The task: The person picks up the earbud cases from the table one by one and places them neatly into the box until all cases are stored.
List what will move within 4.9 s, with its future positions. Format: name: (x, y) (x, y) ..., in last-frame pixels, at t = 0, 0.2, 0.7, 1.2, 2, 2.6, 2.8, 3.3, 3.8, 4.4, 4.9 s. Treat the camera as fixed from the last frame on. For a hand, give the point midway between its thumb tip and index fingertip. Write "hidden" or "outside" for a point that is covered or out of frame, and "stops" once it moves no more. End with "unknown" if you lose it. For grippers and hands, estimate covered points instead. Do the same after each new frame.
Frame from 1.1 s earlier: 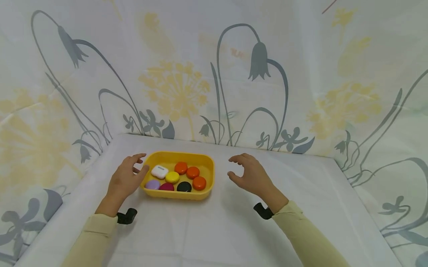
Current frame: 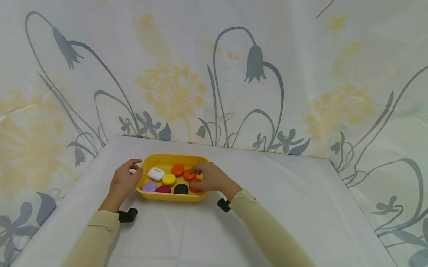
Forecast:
round orange earbud case: (196, 185) (196, 185) (195, 184) (195, 184) (194, 185) (193, 182) (194, 181) (196, 178) (199, 174) (208, 167) (217, 165)
right hand: (193, 179) (192, 181) (192, 184) (195, 185) (194, 185) (191, 184) (191, 183) (193, 180) (197, 175) (207, 168) (215, 166)

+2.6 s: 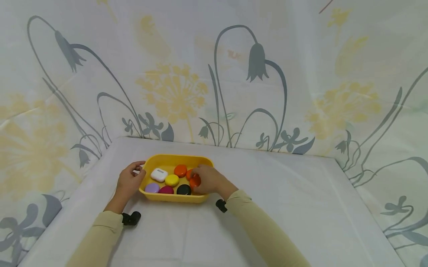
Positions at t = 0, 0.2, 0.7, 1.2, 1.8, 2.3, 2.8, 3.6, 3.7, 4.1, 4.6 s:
round orange earbud case: (196, 182) (196, 182) (199, 178) (202, 175) (211, 167) (219, 165) (227, 165) (238, 168) (239, 169) (241, 172) (241, 175)
right hand: (194, 184) (194, 183) (196, 180) (200, 176) (209, 169) (218, 166) (225, 166) (238, 169) (239, 169) (240, 172) (240, 174)

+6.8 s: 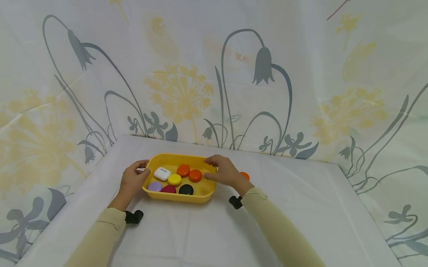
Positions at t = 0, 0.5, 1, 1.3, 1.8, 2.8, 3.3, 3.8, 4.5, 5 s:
round orange earbud case: (195, 175) (195, 175) (195, 175) (195, 175) (195, 175) (194, 172) (193, 170) (196, 168) (205, 163) (217, 163)
right hand: (206, 168) (196, 170) (195, 173) (196, 175) (198, 178) (196, 172) (195, 171) (197, 169) (206, 164) (219, 163)

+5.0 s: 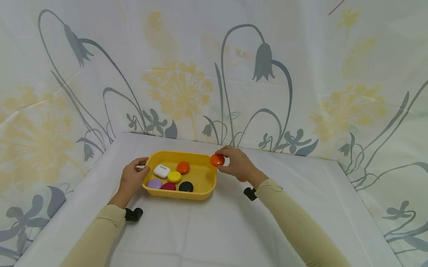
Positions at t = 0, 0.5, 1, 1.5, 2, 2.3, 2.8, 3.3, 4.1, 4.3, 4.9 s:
round orange earbud case: (217, 160) (233, 161) (246, 164) (254, 169) (256, 174) (257, 176) stops
right hand: (219, 160) (234, 162) (247, 165) (255, 169) (258, 174) (258, 176) (257, 177) (252, 172) (241, 170) (236, 168) (214, 167)

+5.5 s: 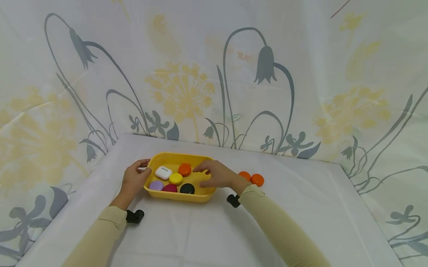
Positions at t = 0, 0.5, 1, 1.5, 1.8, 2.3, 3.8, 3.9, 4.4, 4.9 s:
round black earbud case: (187, 189) (187, 189) (187, 189) (187, 189) (187, 188) (187, 187) (201, 174) (204, 174) (215, 170) (230, 168)
right hand: (199, 177) (195, 182) (187, 188) (186, 190) (186, 190) (186, 190) (201, 174) (203, 173) (215, 171) (229, 167)

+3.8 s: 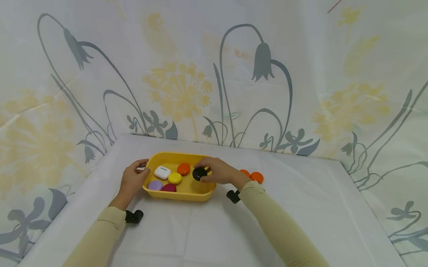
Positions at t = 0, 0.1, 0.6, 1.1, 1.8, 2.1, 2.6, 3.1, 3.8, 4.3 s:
round black earbud case: (200, 174) (203, 173) (214, 169) (228, 166) (246, 166) (255, 167) (266, 173) (270, 175) (271, 177) (271, 178)
right hand: (199, 173) (202, 172) (213, 170) (228, 166) (246, 166) (254, 166) (265, 172) (269, 174) (270, 177) (269, 178)

